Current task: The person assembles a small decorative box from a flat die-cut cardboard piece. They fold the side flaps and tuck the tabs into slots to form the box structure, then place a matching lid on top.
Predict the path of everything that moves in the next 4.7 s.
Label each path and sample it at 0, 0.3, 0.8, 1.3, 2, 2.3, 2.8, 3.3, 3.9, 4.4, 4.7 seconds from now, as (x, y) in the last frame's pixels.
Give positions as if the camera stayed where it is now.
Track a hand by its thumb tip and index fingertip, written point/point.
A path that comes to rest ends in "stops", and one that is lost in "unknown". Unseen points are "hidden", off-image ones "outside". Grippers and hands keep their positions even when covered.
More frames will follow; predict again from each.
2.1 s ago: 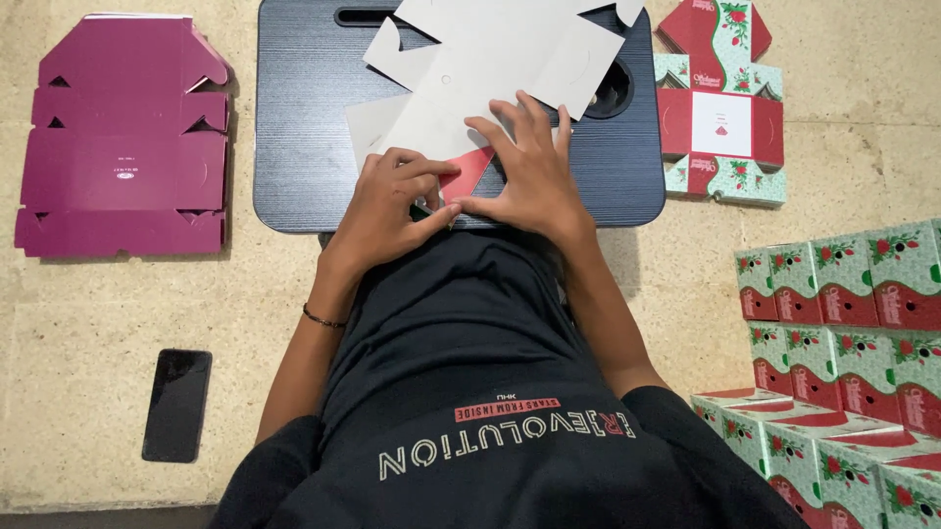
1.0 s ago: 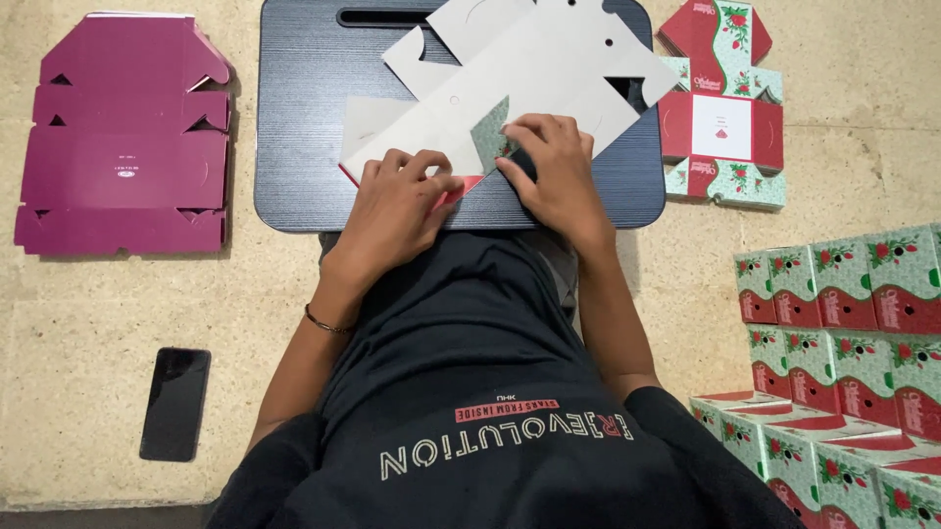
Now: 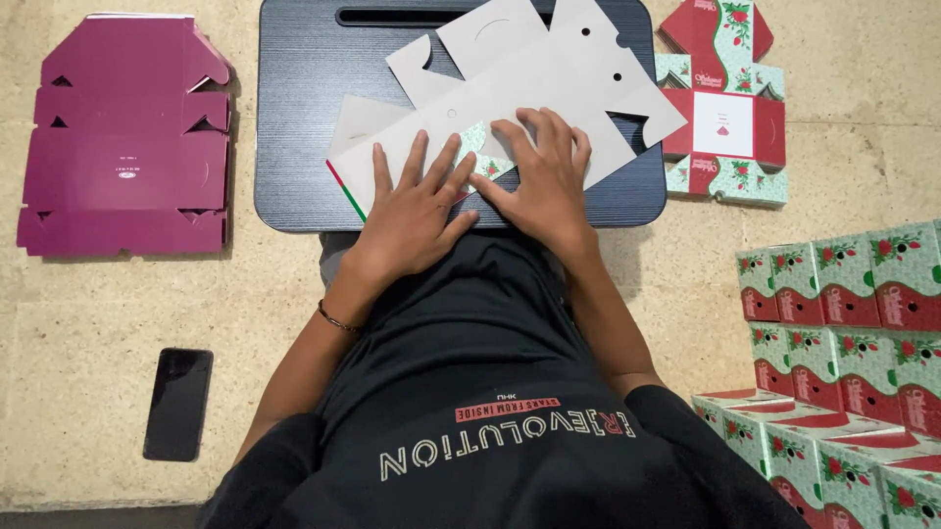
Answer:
red and mint floral die-cut cardboard box blank: (520, 91) (521, 91) (521, 90) (522, 90) (519, 90) (516, 95) (507, 99) (485, 108) stops
left hand: (478, 209)/(473, 157) (482, 209)/(473, 155) (480, 210)/(475, 155) (481, 212)/(472, 154) (473, 206)/(467, 155) (465, 208)/(461, 159) (469, 188)/(446, 169) (492, 199)/(493, 142) (491, 201)/(490, 144) (491, 202)/(481, 137) (489, 201)/(481, 137)
right hand: (471, 177)/(494, 127) (498, 158)/(499, 125) (508, 153)/(507, 115) (505, 153)/(511, 113) (570, 158)/(610, 109) (576, 139)/(622, 70) (526, 147)/(561, 98) (545, 128)/(571, 88) (553, 122)/(585, 89) (506, 145)/(549, 86) (524, 135)/(571, 78)

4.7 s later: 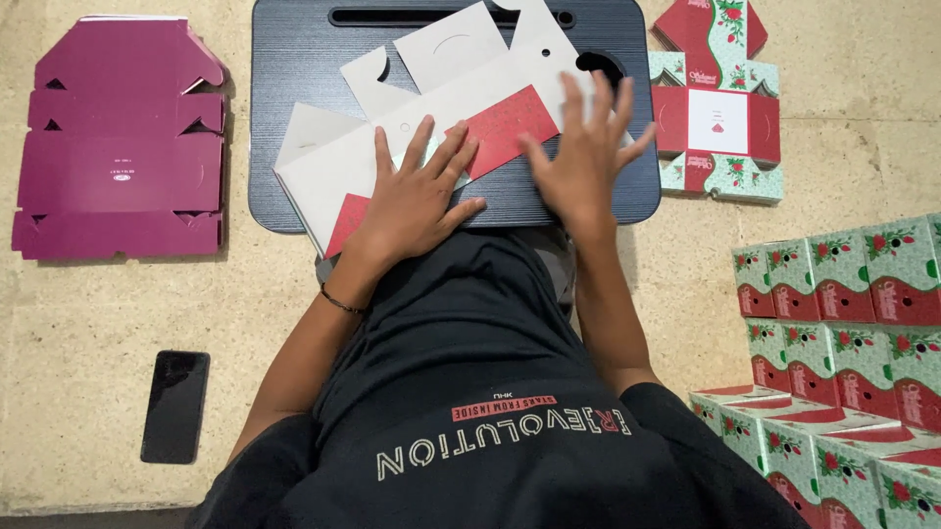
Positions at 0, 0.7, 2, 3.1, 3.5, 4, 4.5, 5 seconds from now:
red and mint floral die-cut cardboard box blank: (476, 107) (477, 108) (445, 128) (413, 140) stops
left hand: (483, 201)/(474, 137) (482, 201)/(473, 140) (418, 207)/(430, 180) (513, 203)/(513, 141) (513, 202)/(515, 142) (508, 211)/(511, 150) stops
right hand: (517, 135)/(563, 77) (512, 143)/(554, 89) (592, 187)/(581, 164) (488, 176)/(509, 108) (516, 170)/(532, 107) (488, 185)/(498, 121) (502, 179)/(514, 111) (519, 176)/(532, 107)

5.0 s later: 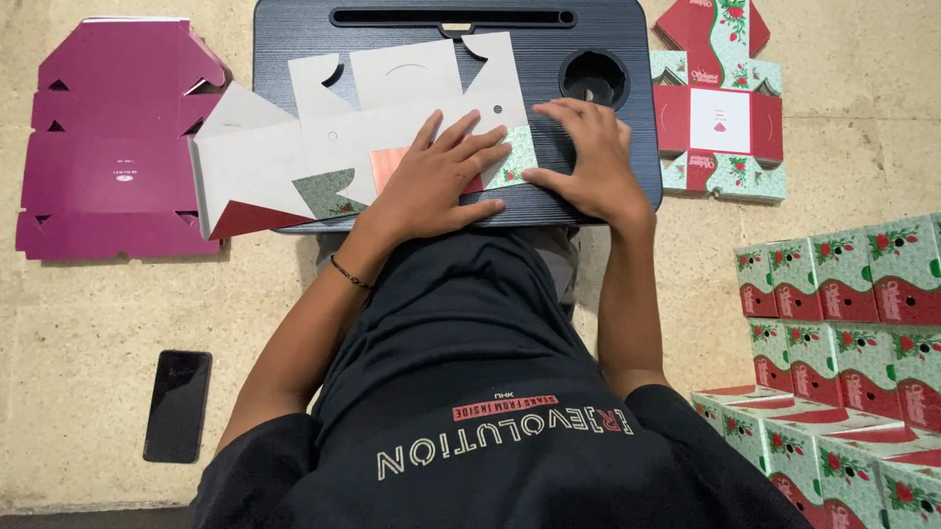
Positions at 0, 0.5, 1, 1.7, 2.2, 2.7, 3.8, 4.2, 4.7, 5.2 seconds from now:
red and mint floral die-cut cardboard box blank: (415, 138) (415, 138) (416, 137) (423, 129) (450, 105) (440, 96) (469, 87) (487, 97) stops
left hand: (504, 206)/(510, 150) (511, 218)/(512, 148) (509, 219)/(515, 142) (507, 196)/(496, 141) (468, 196)/(474, 148) (476, 215)/(470, 178) (467, 192)/(453, 186) (471, 190)/(469, 155) (475, 194)/(467, 134) (478, 198)/(466, 137)
right hand: (520, 176)/(533, 107) (486, 186)/(496, 118) (514, 174)/(532, 110) (489, 188)/(511, 126) (516, 157)/(514, 133) (564, 120)/(593, 101) (501, 187)/(503, 162) (496, 200)/(499, 182) (490, 192)/(499, 137) (486, 189)/(498, 125)

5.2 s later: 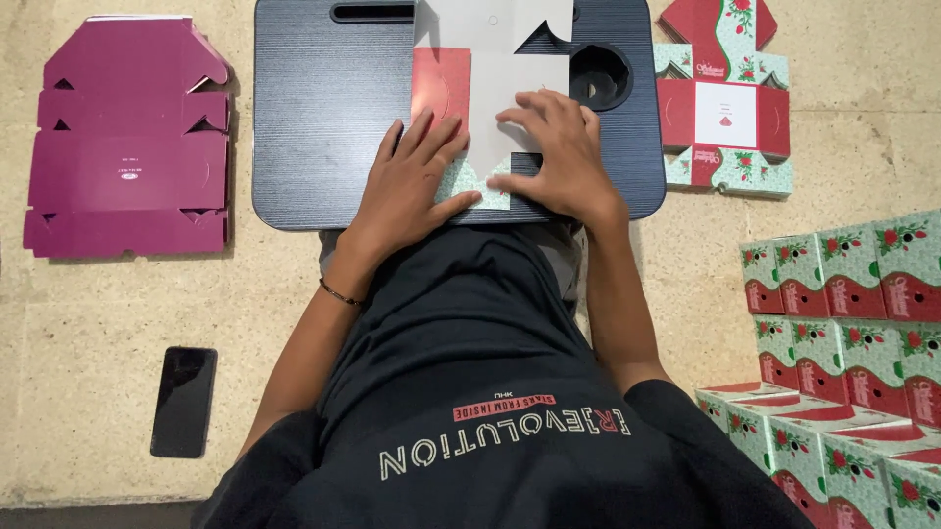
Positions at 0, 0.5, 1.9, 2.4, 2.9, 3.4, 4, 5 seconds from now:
red and mint floral die-cut cardboard box blank: (488, 96) (487, 96) (487, 96) (487, 96) (488, 97) (489, 98) (491, 100) (458, 91)
left hand: (478, 196)/(466, 134) (478, 196)/(465, 136) (477, 197)/(465, 139) (477, 199)/(465, 138) (476, 200)/(465, 139) (476, 201)/(465, 139) (472, 204)/(466, 140) (435, 171)/(450, 132)
right hand: (487, 186)/(498, 122) (495, 181)/(505, 124) (496, 180)/(505, 114) (492, 191)/(502, 113) (494, 167)/(509, 109) (496, 160)/(514, 103) (500, 146)/(550, 86) (458, 182)/(458, 139)

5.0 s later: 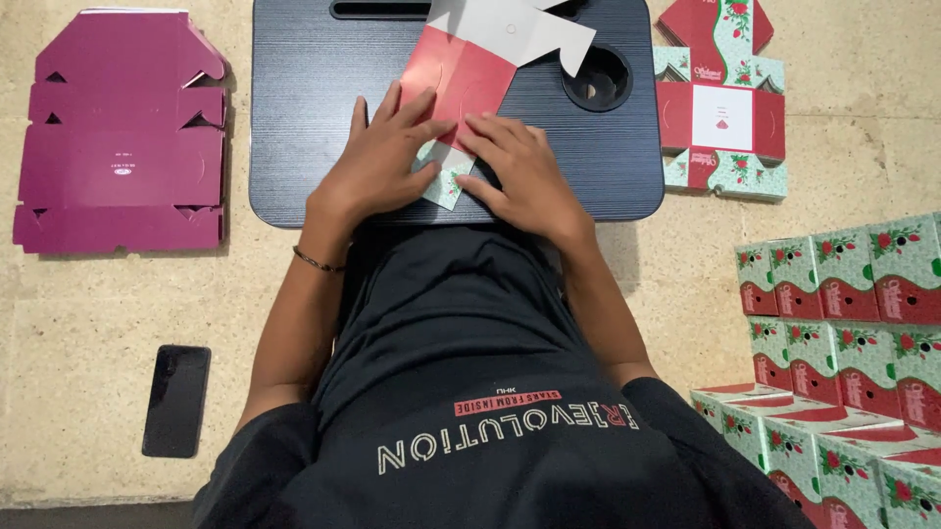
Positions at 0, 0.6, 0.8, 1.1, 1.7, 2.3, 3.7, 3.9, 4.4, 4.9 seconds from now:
red and mint floral die-cut cardboard box blank: (459, 88) (460, 95) (455, 95) (443, 98) (461, 113) (452, 113) stops
left hand: (434, 168)/(449, 129) (457, 192)/(445, 142) (451, 199)/(445, 152) (434, 200)/(431, 152) (437, 174)/(424, 139) outside/(502, 489) (400, 433)/(397, 408) (418, 143)/(411, 116) (404, 162)/(413, 126) (414, 154)/(431, 136)
right hand: (457, 180)/(458, 136) (377, 355)/(353, 339) (347, 281)/(326, 268) (338, 216)/(321, 200) (453, 160)/(475, 97) (454, 159)/(470, 107) (448, 173)/(464, 118) (448, 173)/(463, 119) (466, 148)/(468, 121) (503, 131)/(498, 102)

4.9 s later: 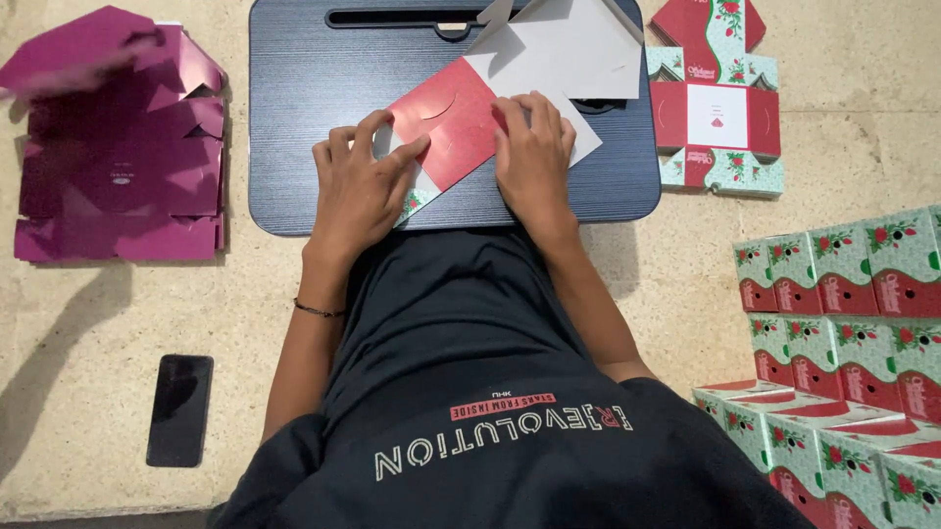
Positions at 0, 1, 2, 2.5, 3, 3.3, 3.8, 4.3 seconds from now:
red and mint floral die-cut cardboard box blank: (450, 121) (449, 121) (449, 121) (446, 119) (420, 126) stops
left hand: (414, 160)/(430, 142) (418, 164)/(426, 145) (421, 165)/(426, 145) (433, 207)/(418, 145) (394, 162)/(389, 143) (472, 181)/(460, 122) (486, 189)/(490, 129) (488, 199)/(493, 139)
right hand: (502, 136)/(496, 107) (456, 166)/(484, 113) (451, 173)/(480, 121) (545, 167)/(573, 114) (552, 161)/(539, 152) (530, 137)/(528, 110) (492, 149)/(525, 98) (513, 144)/(543, 82)

